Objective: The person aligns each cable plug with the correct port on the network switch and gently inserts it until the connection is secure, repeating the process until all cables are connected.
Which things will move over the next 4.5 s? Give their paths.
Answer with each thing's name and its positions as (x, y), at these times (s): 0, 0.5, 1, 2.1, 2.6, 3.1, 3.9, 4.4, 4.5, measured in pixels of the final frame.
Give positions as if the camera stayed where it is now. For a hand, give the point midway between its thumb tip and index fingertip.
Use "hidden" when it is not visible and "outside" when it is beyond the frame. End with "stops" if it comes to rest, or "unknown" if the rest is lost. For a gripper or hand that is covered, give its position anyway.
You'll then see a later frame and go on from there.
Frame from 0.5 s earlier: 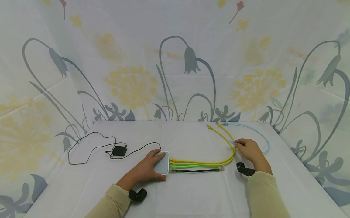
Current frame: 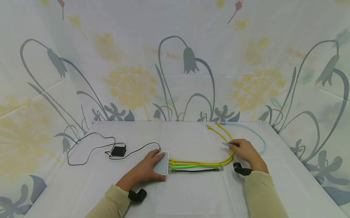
light blue ethernet cable: (258, 133) (253, 132) (246, 132) (236, 131) (230, 131) (224, 130) (217, 132) (213, 132) (213, 132)
right hand: (229, 144) (225, 145) (220, 146) (208, 149) (204, 150) (199, 152) (191, 154) (187, 155) (186, 155)

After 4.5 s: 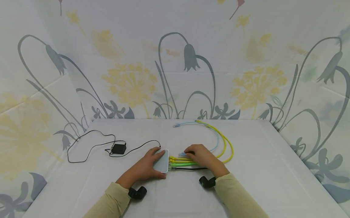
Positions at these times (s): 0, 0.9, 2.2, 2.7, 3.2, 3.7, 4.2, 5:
light blue ethernet cable: (213, 130) (211, 130) (208, 129) (208, 129) (206, 130) (205, 130) stops
right hand: (186, 153) (182, 153) (177, 153) stops

